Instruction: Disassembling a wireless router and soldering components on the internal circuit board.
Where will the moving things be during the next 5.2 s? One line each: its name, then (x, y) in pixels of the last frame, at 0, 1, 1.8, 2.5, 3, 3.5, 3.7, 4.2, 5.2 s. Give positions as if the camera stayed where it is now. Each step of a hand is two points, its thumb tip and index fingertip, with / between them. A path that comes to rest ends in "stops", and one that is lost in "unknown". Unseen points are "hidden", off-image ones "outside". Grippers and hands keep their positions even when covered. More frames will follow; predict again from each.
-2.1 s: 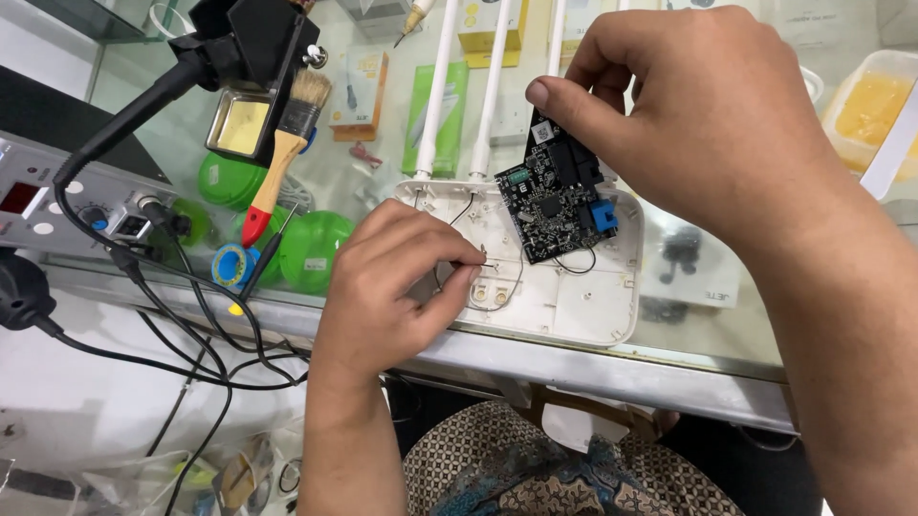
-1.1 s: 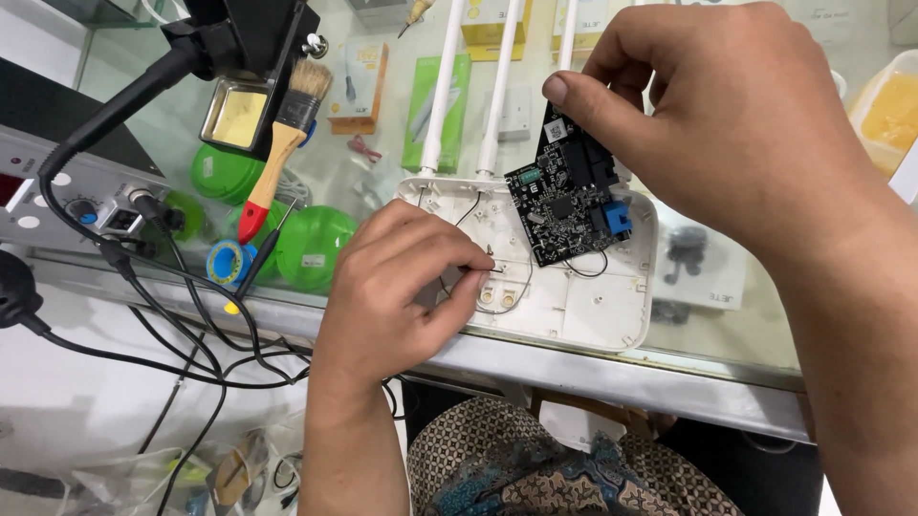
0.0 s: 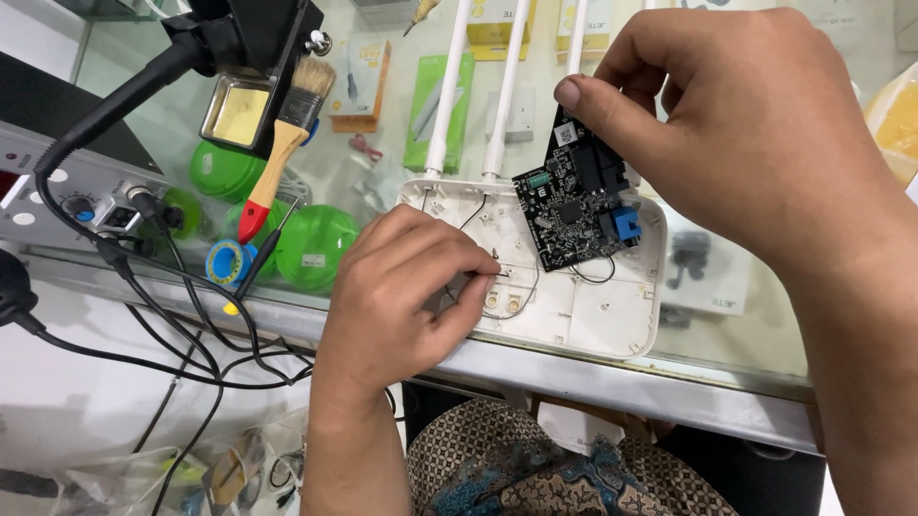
thin antenna wire: (499, 274) (499, 274) (504, 249) (531, 246) stops
left hand: (489, 265)/(488, 275) (488, 268)/(488, 275) (497, 246)/(489, 251) (530, 243)/(523, 242) (531, 241)/(523, 243) stops
right hand: (572, 90)/(607, 115) (572, 90)/(610, 118) (569, 94)/(604, 118) (572, 105)/(589, 110) stops

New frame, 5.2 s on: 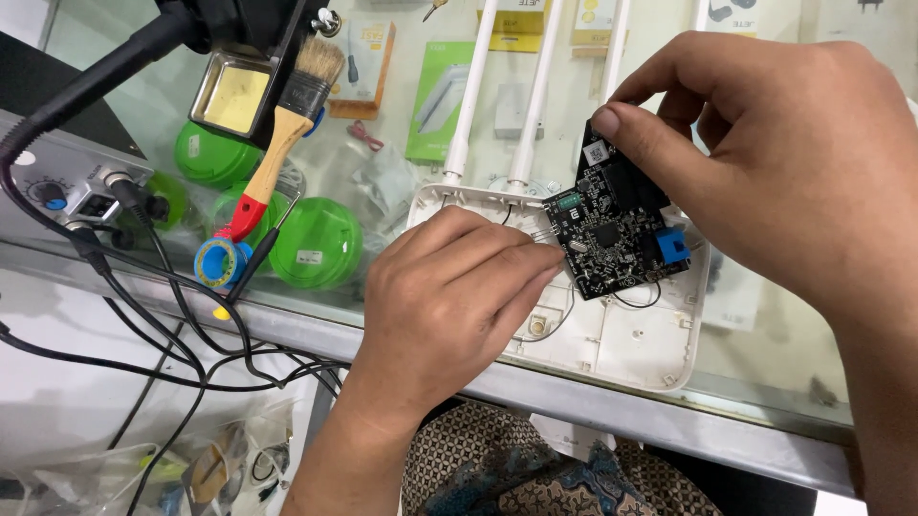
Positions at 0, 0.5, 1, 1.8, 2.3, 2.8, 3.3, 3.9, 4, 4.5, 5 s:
thin antenna wire: (564, 259) (563, 259) (564, 259) (562, 258) (540, 244) (535, 235) (548, 250) (528, 244) (534, 246) (540, 245) (541, 244)
left hand: (561, 254)/(556, 258) (561, 256)/(556, 259) (561, 255)/(556, 259) (559, 254)/(554, 258) (528, 244)/(528, 252) (504, 231)/(525, 240) (517, 282)/(531, 253) (481, 240)/(509, 247) (491, 244)/(516, 246) (510, 238)/(526, 242) (515, 239)/(528, 243)
right hand: (615, 115)/(627, 124) (616, 113)/(627, 123) (613, 116)/(629, 122) (614, 114)/(628, 125) (636, 97)/(641, 117) (662, 56)/(652, 88) (700, 47)/(687, 82) (694, 41)/(679, 81) (687, 42)/(677, 83) (654, 59)/(657, 91) (655, 67)/(659, 97)

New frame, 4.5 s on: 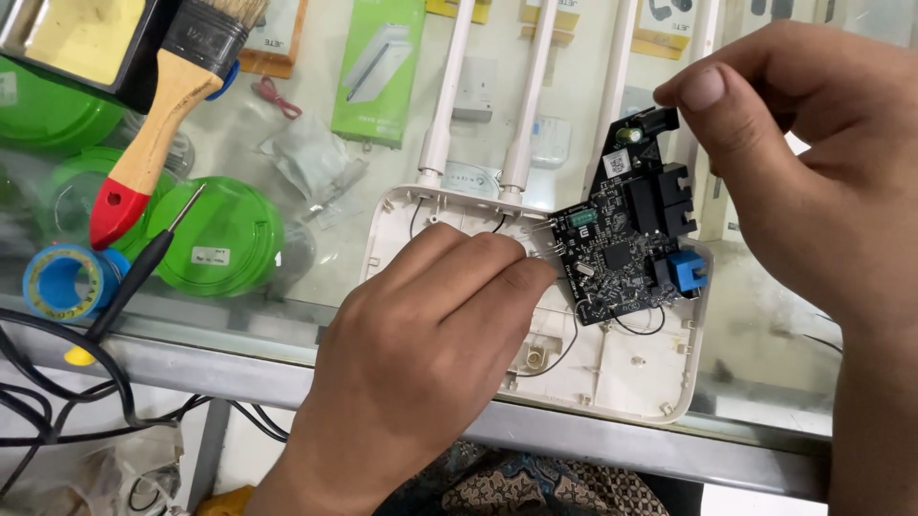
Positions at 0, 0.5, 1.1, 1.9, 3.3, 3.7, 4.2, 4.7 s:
left hand: (518, 264)/(542, 272) (524, 265)/(543, 272) (525, 267)/(545, 270) (515, 270)/(554, 271) (523, 272)/(550, 276) (530, 273)/(550, 280) (522, 279)/(552, 275) (552, 301)/(555, 288)
right hand: (684, 62)/(671, 98) (682, 72)/(674, 106) (680, 70)/(684, 120) (676, 81)/(676, 133) (682, 65)/(690, 128) (669, 81)/(661, 87) (698, 71)/(690, 99) (840, 9)/(827, 69)

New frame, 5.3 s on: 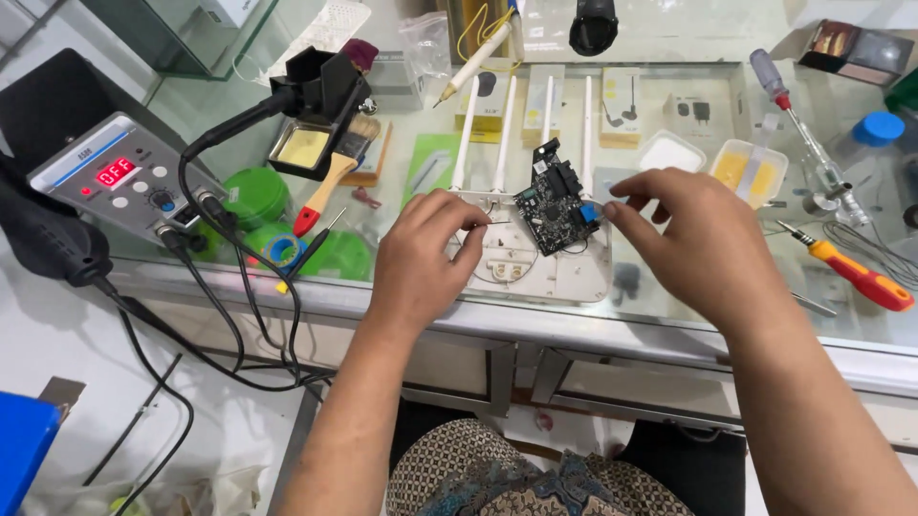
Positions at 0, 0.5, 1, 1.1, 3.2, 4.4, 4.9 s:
black circuit board: (554, 205) (549, 205) (544, 222) (541, 226) (560, 229) stops
thin antenna wire: (493, 224) (485, 223) (499, 235) (498, 232) (496, 250) stops
white router casing with antennas: (524, 255) (524, 255) (522, 270) (520, 275) (538, 270) stops
left hand: (478, 229)/(483, 226) (468, 223)/(476, 222) (484, 234)/(488, 232) (484, 232)/(488, 230) (196, 212)/(167, 107) (49, 123)/(99, 124) outside
right hand: (603, 209)/(608, 198) (589, 225)/(593, 208) (584, 242)/(597, 201) (581, 251)/(597, 212) (674, 261)/(676, 237) unknown

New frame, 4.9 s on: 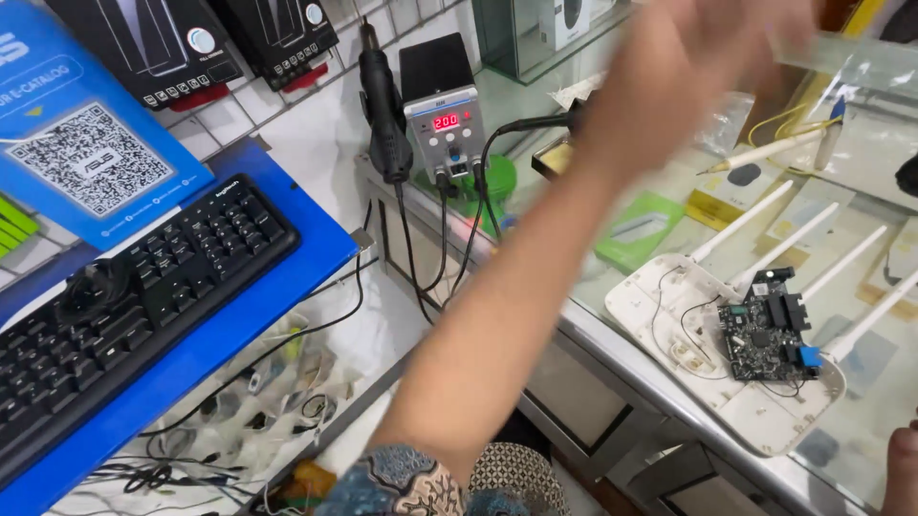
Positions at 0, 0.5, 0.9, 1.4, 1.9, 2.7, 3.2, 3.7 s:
thin antenna wire: (686, 315) (686, 315) (686, 315) (697, 336) (728, 311) (719, 347) (723, 344) (730, 346)
left hand: (814, 89)/(816, 60) (641, 255)/(630, 288) (655, 275)/(660, 279) (689, 342)/(696, 331) (720, 308)/(724, 306) (719, 341)/(717, 333) (723, 337)/(714, 328) (732, 340)/(724, 333)

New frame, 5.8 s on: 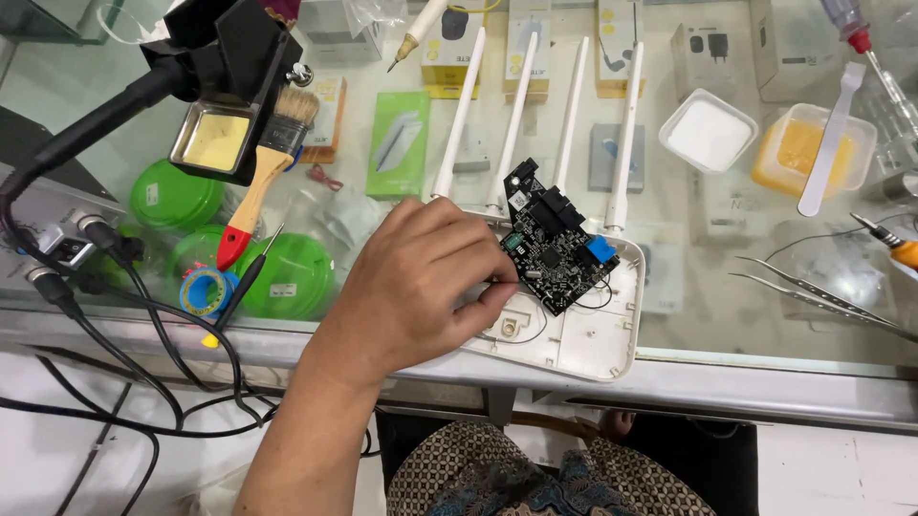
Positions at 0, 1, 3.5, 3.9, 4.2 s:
thin antenna wire: (518, 284) (517, 286) (477, 265) stops
black soldering iron: (115, 110) (115, 110) (115, 110) (78, 124) (25, 221)
left hand: (514, 279)/(501, 277) (513, 277)/(497, 283) (181, 112)/(152, 132) (102, 95)/(96, 93) (28, 213)/(43, 184)

